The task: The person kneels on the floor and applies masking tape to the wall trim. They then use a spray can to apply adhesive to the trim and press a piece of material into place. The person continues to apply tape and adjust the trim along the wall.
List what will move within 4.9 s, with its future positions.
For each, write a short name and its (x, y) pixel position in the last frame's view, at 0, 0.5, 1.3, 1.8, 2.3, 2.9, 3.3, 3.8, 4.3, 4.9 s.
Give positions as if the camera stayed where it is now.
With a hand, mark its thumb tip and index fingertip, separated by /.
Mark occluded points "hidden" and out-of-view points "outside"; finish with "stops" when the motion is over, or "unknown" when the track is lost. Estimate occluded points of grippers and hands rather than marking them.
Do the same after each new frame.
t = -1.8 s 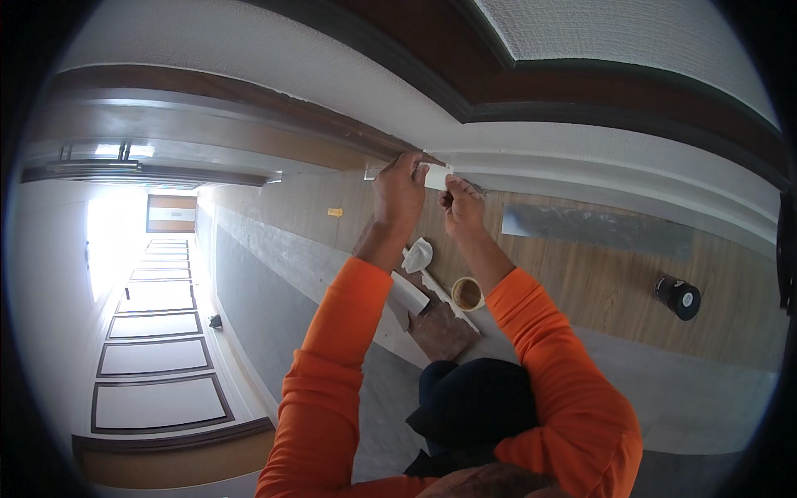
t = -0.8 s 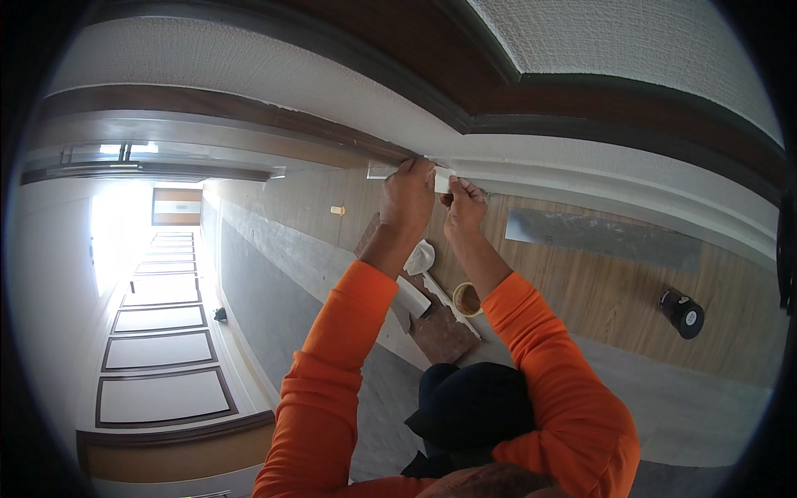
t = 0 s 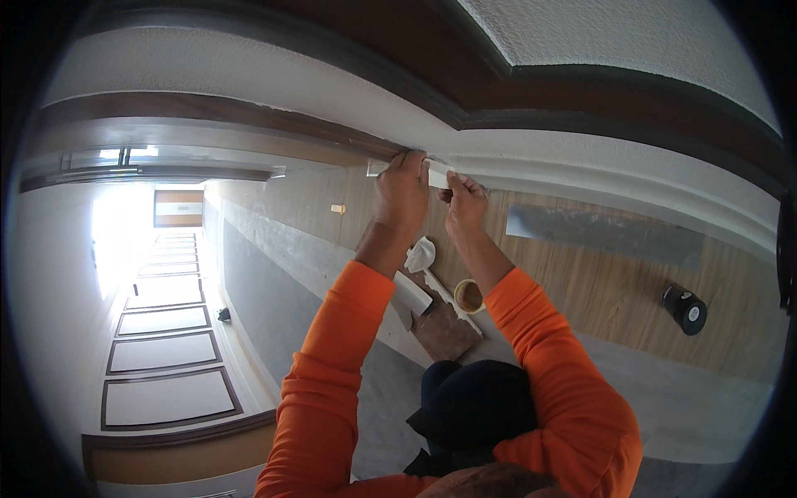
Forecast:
left hand: (425, 165)/(423, 156) (422, 162)/(420, 160) (423, 157)/(420, 156) (425, 158)/(421, 157) (424, 159)/(420, 158) (423, 158)/(416, 158) (418, 158)/(411, 157) (410, 177)/(403, 167) (439, 184)/(432, 177) (433, 175)/(423, 170)
right hand: (451, 173)/(456, 177) (450, 172)/(454, 176) (450, 177)/(452, 178) (438, 188)/(438, 162) (437, 202)/(449, 167) (441, 200)/(455, 170) (408, 199)/(429, 155) (381, 200)/(400, 173) (447, 204)/(450, 192) (440, 177)/(446, 171)

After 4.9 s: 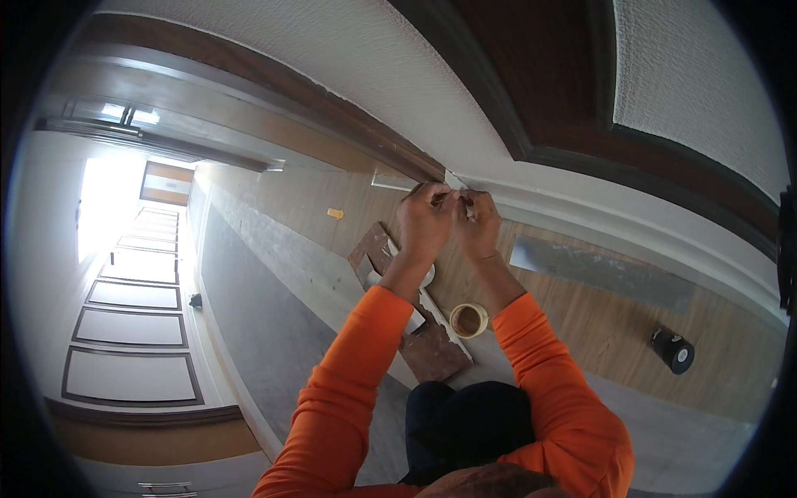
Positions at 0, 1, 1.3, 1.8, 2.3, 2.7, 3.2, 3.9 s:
left hand: (454, 196)/(443, 189) (446, 192)/(434, 190) (445, 189)/(424, 190) (440, 188)/(420, 190) (442, 188)/(421, 184) (442, 189)/(424, 185) (446, 191)/(425, 184) (452, 184)/(455, 190)
right hand: (457, 199)/(464, 194) (457, 199)/(466, 199) (454, 204)/(471, 206) (458, 210)/(477, 216) (458, 196)/(477, 203) (463, 219)/(476, 219) (465, 204)/(477, 210) (462, 196)/(479, 205)

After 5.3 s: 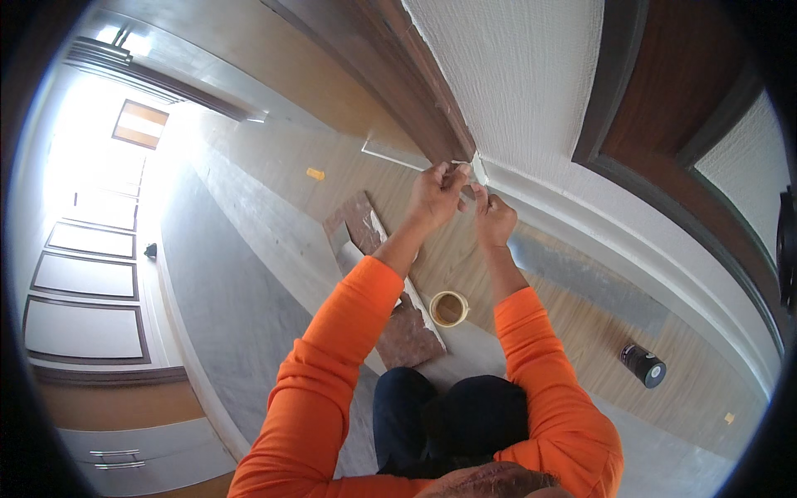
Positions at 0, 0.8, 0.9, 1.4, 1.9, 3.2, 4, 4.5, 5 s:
roll of masking tape: (448, 309) (448, 309) (448, 309) (448, 309) (451, 307) (479, 343) (477, 348) (460, 340) (463, 346)
left hand: (466, 168)/(463, 174) (465, 175)/(453, 173) (463, 187)/(451, 181) (449, 235)/(429, 227) (462, 328)/(459, 316) (487, 351)/(482, 330) (489, 354)/(483, 327) (481, 341)/(466, 311) (480, 345)/(472, 322)
right hand: (473, 190)/(482, 204) (468, 248)/(482, 265) (476, 265)/(489, 281) (511, 303)/(513, 298) (482, 314)/(480, 298) (500, 329)/(500, 325) (517, 327)/(518, 325) (514, 329)/(516, 327) (533, 317)/(533, 315)

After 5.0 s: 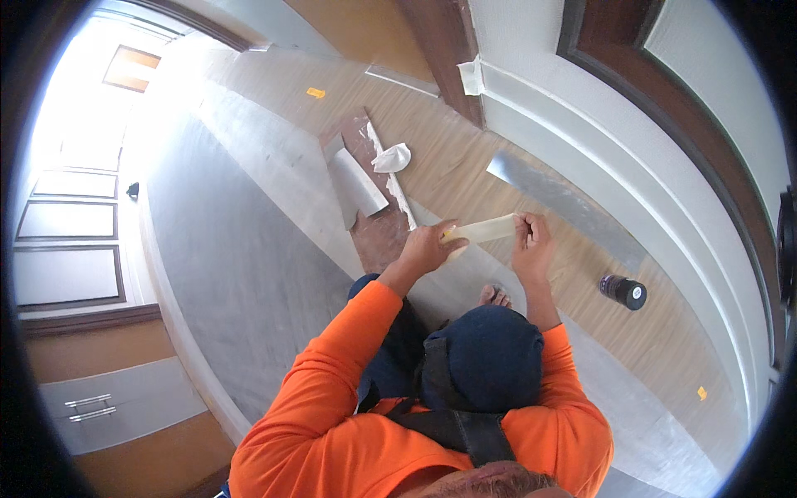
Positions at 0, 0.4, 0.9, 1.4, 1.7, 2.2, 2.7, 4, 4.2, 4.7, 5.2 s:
roll of masking tape: (450, 240) (450, 244) (442, 211) (445, 214) (448, 214) (451, 232) (434, 200) (462, 214) stops
long strip of masking tape: (488, 230) (493, 235) (488, 229) (471, 231) (483, 230) (504, 227) (524, 224) (471, 171) (461, 152) (469, 164) (461, 159)
left hand: (466, 243)/(459, 223) (460, 241)/(461, 231) (463, 225)/(459, 223) (466, 229)/(463, 221) (466, 232)/(473, 212) (453, 220)/(459, 200) (446, 205)/(444, 185) (461, 159)/(460, 158) (444, 149)/(444, 149) (446, 162)/(445, 167) (431, 144)/(428, 140)
right hand: (520, 218)/(520, 217) (528, 219)/(529, 218) (514, 221)/(528, 205) (470, 229)/(472, 227) (470, 236)/(471, 232) (468, 240)/(466, 236) (536, 216)/(534, 209) (482, 183)/(485, 165) (501, 177)/(513, 157) (479, 183)/(484, 182) (503, 184)/(487, 192)

